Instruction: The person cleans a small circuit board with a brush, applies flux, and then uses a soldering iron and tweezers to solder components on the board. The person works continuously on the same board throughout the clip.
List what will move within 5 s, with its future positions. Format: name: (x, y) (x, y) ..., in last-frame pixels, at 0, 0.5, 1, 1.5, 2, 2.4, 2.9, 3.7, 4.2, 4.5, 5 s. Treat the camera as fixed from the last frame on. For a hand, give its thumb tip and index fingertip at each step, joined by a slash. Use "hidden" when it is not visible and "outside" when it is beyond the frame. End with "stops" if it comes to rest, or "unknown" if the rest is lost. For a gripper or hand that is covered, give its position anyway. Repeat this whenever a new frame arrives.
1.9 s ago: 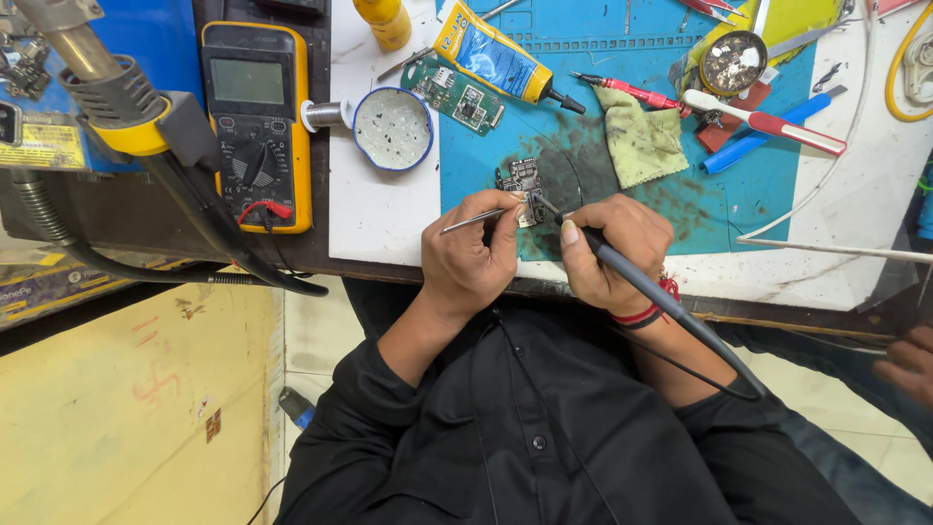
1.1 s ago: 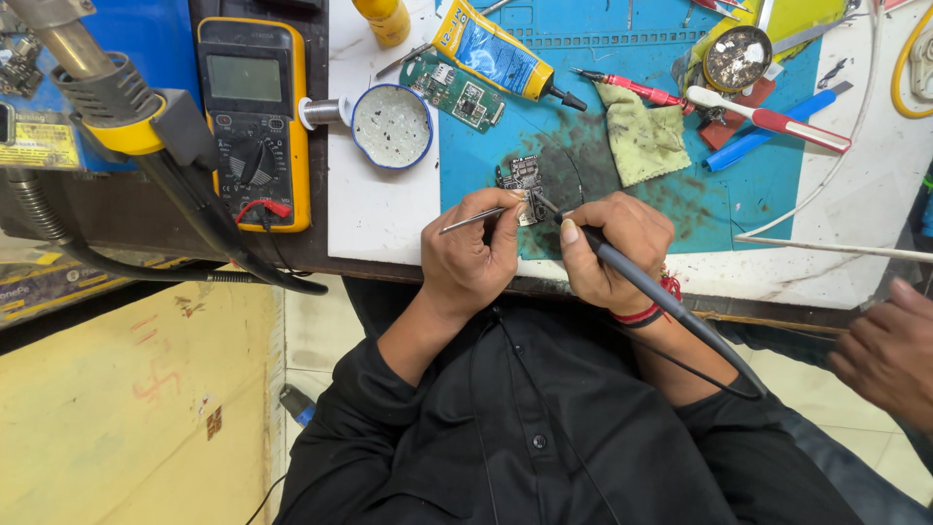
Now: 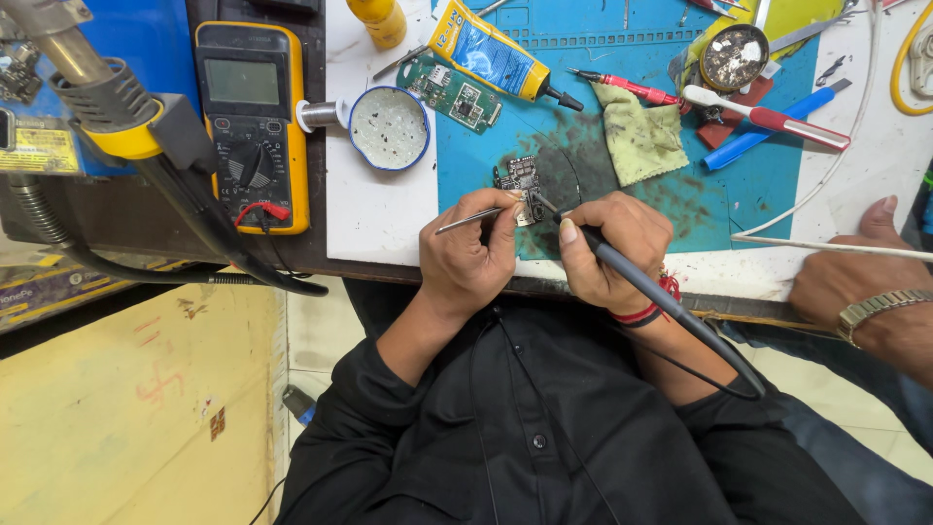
grey soldering iron: (620, 262) (620, 263) (620, 264) (562, 226) (597, 238) (623, 256) (623, 258) (623, 258) (621, 258) (622, 258) (564, 233)
metal tweezers: (475, 217) (476, 217) (475, 217) (442, 214) (463, 217) (475, 220) stops
left hand: (517, 206)/(507, 198) (516, 206)/(507, 198) (516, 205)/(507, 197) (495, 201)/(481, 190) (511, 203)/(499, 191) stops
right hand: (565, 219)/(576, 220) (566, 219)/(576, 220) (568, 215)/(576, 208) (518, 227)/(539, 171) (561, 205)/(586, 177) (570, 223)/(580, 216) (565, 222)/(576, 214) (566, 223)/(575, 214) (565, 224)/(575, 216) (566, 225)/(576, 217) (542, 224)/(544, 180)

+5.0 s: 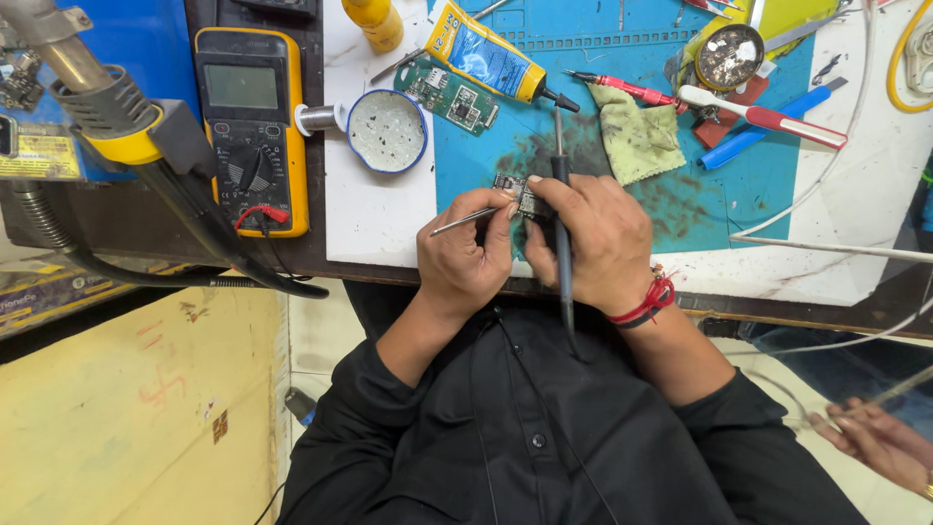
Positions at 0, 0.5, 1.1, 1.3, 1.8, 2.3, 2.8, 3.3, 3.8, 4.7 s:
grey soldering iron: (563, 233) (604, 243) (592, 232) (631, 256) (625, 255) stops
right hand: (540, 224)/(542, 181) (564, 200)/(575, 176) (555, 210)/(585, 172) (575, 212)/(583, 203) (572, 221)/(575, 218) stops

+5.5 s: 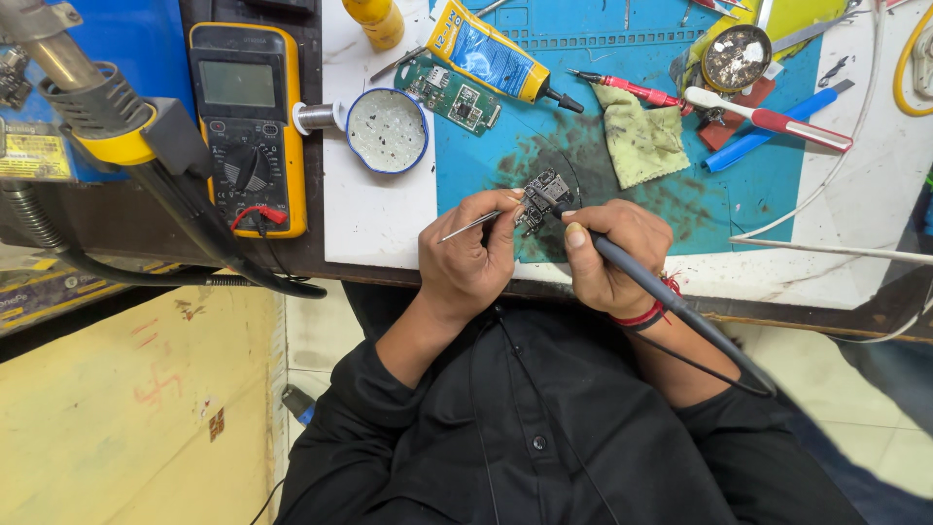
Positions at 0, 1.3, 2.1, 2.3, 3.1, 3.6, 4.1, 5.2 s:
grey soldering iron: (621, 260) (574, 235) (611, 268) stops
metal tweezers: (477, 223) (452, 215) (454, 207) (459, 207) stops
left hand: (517, 206)/(506, 200) (505, 204)/(492, 192) stops
right hand: (572, 221)/(575, 218) (539, 213)/(557, 178) (568, 234)/(572, 228) stops

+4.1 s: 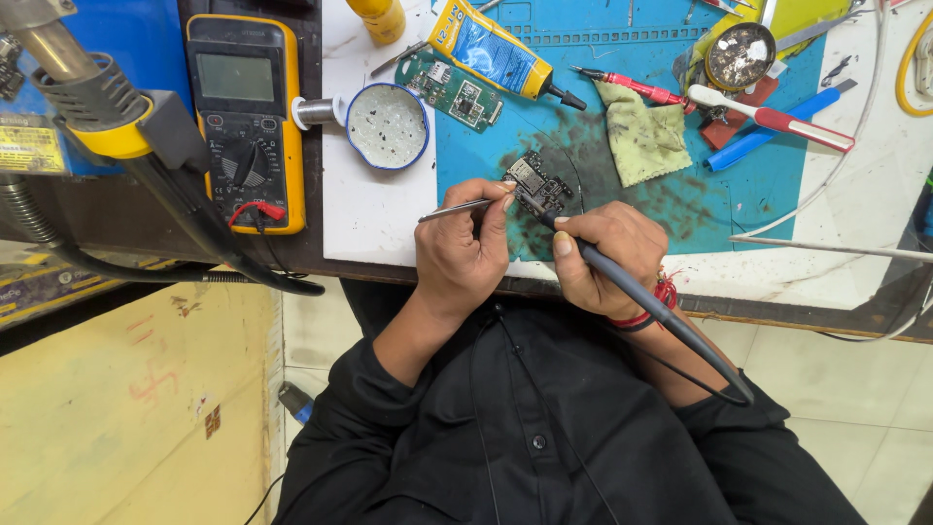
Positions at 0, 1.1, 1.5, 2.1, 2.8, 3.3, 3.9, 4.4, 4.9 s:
grey soldering iron: (606, 267) (611, 269) (607, 268) (609, 273) (607, 273) (550, 228) (550, 229) (612, 242) (628, 266)
small black circuit board: (536, 187) (537, 187) (536, 187) (536, 188) (533, 185) (516, 183) (521, 185) (532, 176) (531, 176)
right hand: (561, 231)/(567, 225) (565, 232)/(570, 226) (562, 230)/(567, 225) (560, 231)/(565, 227) (562, 219)/(567, 205) (541, 218)/(529, 177) (546, 212)/(525, 177) (568, 202)/(589, 164) (581, 223)/(587, 229)

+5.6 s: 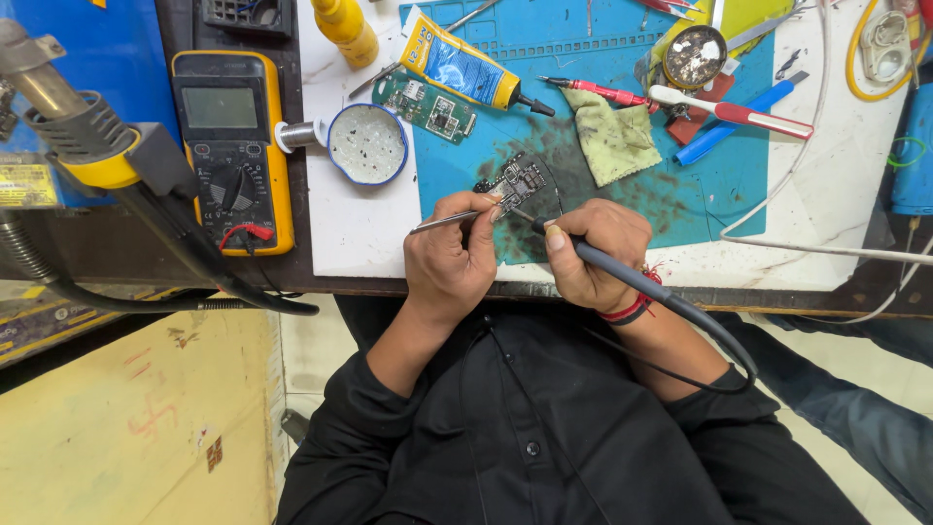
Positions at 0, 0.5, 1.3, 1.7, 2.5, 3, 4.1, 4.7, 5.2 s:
grey soldering iron: (605, 262) (604, 264) (604, 264) (602, 263) (603, 262) (702, 286) (608, 277) stops
metal tweezers: (452, 219) (449, 219) (450, 220) (450, 220) (449, 217) (433, 218) (459, 221) stops
right hand: (552, 225)/(560, 230) (550, 226)/(558, 231) (552, 226)/(560, 231) (551, 226)/(559, 231) (549, 224)/(558, 229) (680, 253)/(755, 217) (547, 231)/(562, 229) stops

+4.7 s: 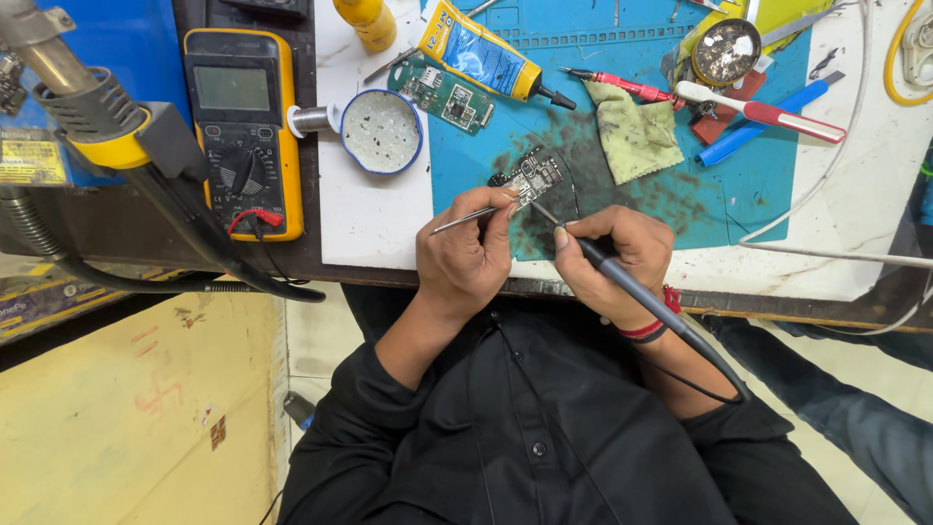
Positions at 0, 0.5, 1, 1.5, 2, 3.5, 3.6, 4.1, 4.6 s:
grey soldering iron: (620, 277) (619, 277) (618, 278) (616, 275) (604, 268) (610, 275) stops
right hand: (558, 231)/(573, 232) (557, 232)/(573, 232) (556, 232)/(572, 233) (555, 228)/(571, 228) (557, 222)/(575, 208) (552, 229)/(568, 230) stops

